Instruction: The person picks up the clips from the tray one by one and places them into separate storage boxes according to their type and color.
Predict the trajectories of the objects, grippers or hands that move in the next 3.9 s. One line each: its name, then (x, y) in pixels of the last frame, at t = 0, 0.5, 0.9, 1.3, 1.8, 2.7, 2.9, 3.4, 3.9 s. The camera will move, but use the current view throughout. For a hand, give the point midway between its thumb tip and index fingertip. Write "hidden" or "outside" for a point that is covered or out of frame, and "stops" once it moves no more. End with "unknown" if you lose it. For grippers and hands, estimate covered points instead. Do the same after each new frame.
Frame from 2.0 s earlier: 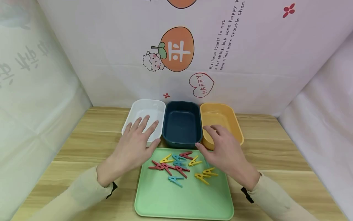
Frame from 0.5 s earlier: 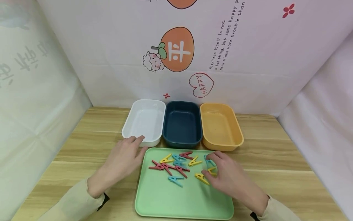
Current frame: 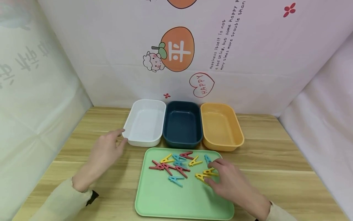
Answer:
right hand: (210, 174) (210, 179) (211, 181) (212, 182) (212, 183) (209, 182) (210, 183) stops

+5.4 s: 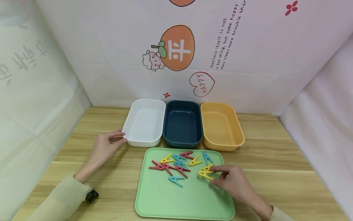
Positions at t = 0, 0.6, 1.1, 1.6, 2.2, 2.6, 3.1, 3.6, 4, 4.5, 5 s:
yellow plastic clip: (205, 174) (205, 173) (207, 164) (207, 156) (200, 144) (193, 137) (182, 128) (169, 124) (159, 121) (148, 120) (141, 120)
right hand: (212, 177) (213, 174) (216, 166) (216, 157) (209, 146) (202, 139) (190, 130) (177, 125) (167, 122) (156, 120) (148, 120)

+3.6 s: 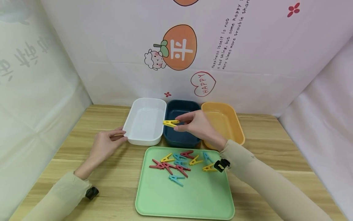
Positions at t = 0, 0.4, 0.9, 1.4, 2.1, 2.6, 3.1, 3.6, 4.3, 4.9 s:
yellow plastic clip: (170, 123) (160, 120) (149, 118) (142, 118) (137, 119) (137, 121) (135, 123) (139, 129) stops
right hand: (178, 125) (168, 121) (157, 119) (148, 119) (143, 119) (142, 120) (141, 123) (144, 123) (147, 122) (168, 137)

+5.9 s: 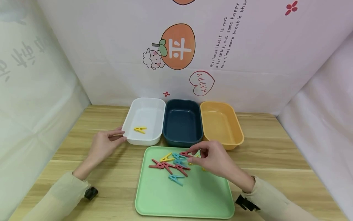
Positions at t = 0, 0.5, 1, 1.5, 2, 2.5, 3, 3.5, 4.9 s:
right hand: (191, 157) (197, 161) (202, 163) (204, 164) (205, 165) (201, 168) (194, 170) (190, 171) (189, 174)

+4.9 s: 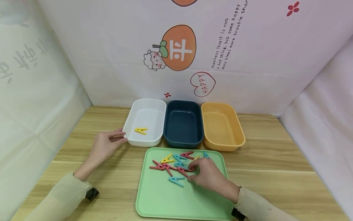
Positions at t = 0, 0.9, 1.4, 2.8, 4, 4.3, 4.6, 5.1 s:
red plastic clip: (183, 171) (192, 176) (193, 177) (198, 178) (198, 177) (198, 176) (199, 173) (200, 167)
right hand: (190, 176) (200, 180) (201, 182) (205, 181) (206, 179) (206, 178) (207, 175) (208, 169)

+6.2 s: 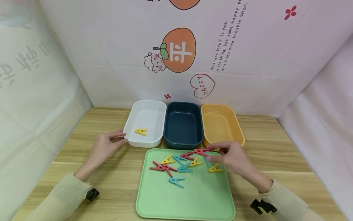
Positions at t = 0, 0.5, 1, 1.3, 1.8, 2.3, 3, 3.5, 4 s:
red plastic clip: (201, 152) (198, 140) (192, 126) (188, 122) (184, 119) (181, 119) (178, 121) (177, 126) (179, 129)
right hand: (209, 154) (206, 141) (201, 127) (197, 123) (192, 119) (188, 119) (184, 121) (183, 125) (185, 124)

